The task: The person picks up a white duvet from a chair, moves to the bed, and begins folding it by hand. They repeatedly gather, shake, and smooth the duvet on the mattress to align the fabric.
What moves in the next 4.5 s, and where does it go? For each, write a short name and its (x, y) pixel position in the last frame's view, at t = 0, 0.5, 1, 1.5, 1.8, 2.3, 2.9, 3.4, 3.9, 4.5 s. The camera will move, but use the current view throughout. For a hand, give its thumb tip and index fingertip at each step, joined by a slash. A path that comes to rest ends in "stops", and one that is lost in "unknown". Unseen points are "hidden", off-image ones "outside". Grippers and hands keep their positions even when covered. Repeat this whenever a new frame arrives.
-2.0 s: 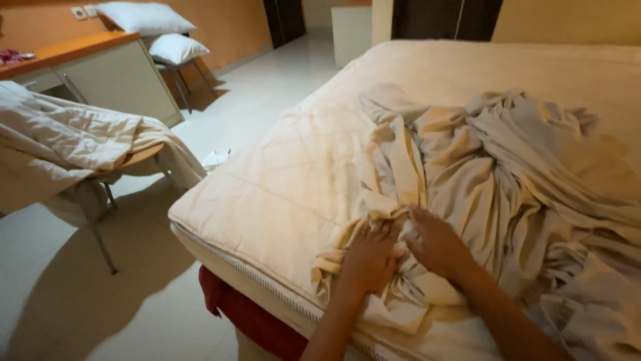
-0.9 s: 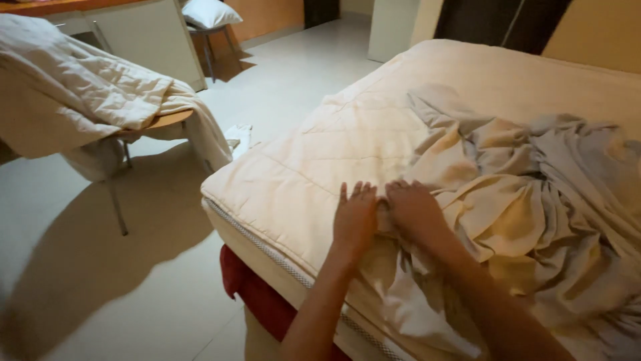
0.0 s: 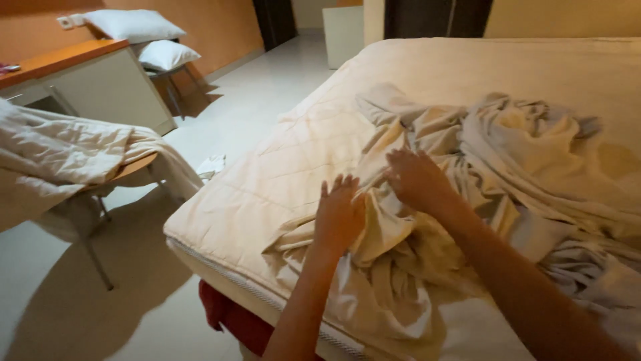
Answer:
crumpled off-white bed sheet: (461, 201) (467, 187) (475, 181) (473, 173) (484, 179) (489, 188) (470, 198) (456, 190) (473, 198) (492, 211)
left hand: (363, 197)/(356, 180) (403, 182)/(388, 160) (410, 195)/(402, 181) (405, 191)/(395, 178) (407, 191)/(403, 180) (416, 200)/(409, 190) (418, 215)/(401, 188) (412, 208)/(395, 185) (417, 216)/(405, 192) (419, 232)/(410, 206)
right hand: (389, 178)/(390, 158) (426, 172)/(429, 152) (423, 189)/(424, 166) (417, 187)/(422, 164) (426, 188)/(430, 165) (439, 196)/(440, 171) (430, 208)/(439, 181) (423, 205)/(432, 181) (430, 217)/(445, 192) (446, 231)/(455, 208)

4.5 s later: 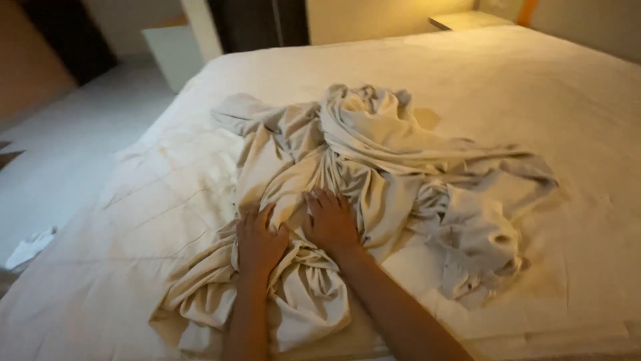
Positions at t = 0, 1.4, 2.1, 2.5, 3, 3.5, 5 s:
crumpled off-white bed sheet: (335, 186) (410, 207) (386, 177) (372, 174) (374, 169) (359, 173) (399, 174)
left hand: (285, 225)/(271, 204) (348, 295)/(356, 267) (380, 165)/(360, 152) (380, 154)/(358, 139) (402, 143)/(387, 127) (418, 154)/(407, 136) (521, 157)/(515, 139)
right hand: (306, 216)/(307, 192) (435, 278)/(425, 265) (411, 178)/(409, 147) (404, 173)/(398, 160) (424, 160)/(415, 150) (451, 171)/(435, 160) (568, 181)/(571, 154)

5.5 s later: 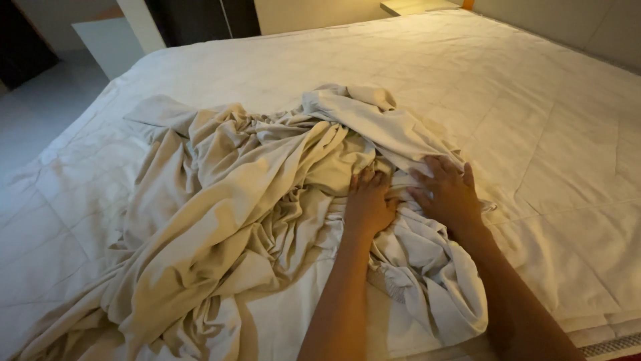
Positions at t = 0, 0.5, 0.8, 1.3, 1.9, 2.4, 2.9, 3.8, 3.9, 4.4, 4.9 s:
crumpled off-white bed sheet: (290, 201) (288, 188) (285, 180) (283, 181) (290, 177) (295, 182) (300, 186) (300, 186) (297, 184) (302, 189) (312, 192)
left hand: (396, 200)/(387, 174) (388, 194)/(384, 196) (388, 194)/(384, 199) (392, 190)/(386, 195) (397, 200)/(392, 204) (387, 215)/(388, 217) (388, 237)/(385, 242) (363, 174)/(354, 148) (357, 168)/(347, 142) (346, 164)/(331, 132) (338, 169)/(320, 153)
right hand: (410, 193)/(415, 170) (406, 197)/(408, 190) (409, 196)/(403, 186) (413, 198)/(411, 189) (437, 188)/(425, 188) (411, 220)/(408, 202) (413, 246)/(408, 228) (386, 160)/(384, 136) (381, 157)/(379, 130) (356, 161)/(355, 125) (346, 166)/(347, 139)

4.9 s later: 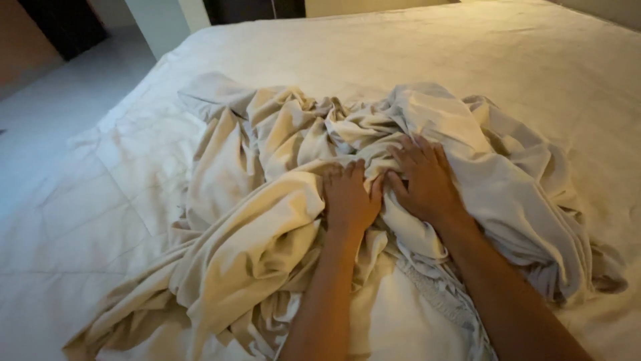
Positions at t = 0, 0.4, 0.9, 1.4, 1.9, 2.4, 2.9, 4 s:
crumpled off-white bed sheet: (351, 201) (342, 200) (328, 191) (327, 191) (335, 189) (332, 186) (332, 189) (354, 194)
left hand: (379, 178)/(360, 160) (331, 174)/(324, 170) (285, 157)/(281, 156) (261, 172)/(257, 152) (293, 172)/(292, 159) (296, 168)/(293, 165) (340, 157)/(320, 138) (387, 179)/(367, 158)
right hand: (389, 176)/(392, 147) (339, 168)/(338, 146) (295, 163)/(292, 144) (267, 180)/(265, 157) (308, 160)/(319, 143) (325, 137)/(323, 122) (378, 148)/(388, 128) (407, 199)/(399, 182)

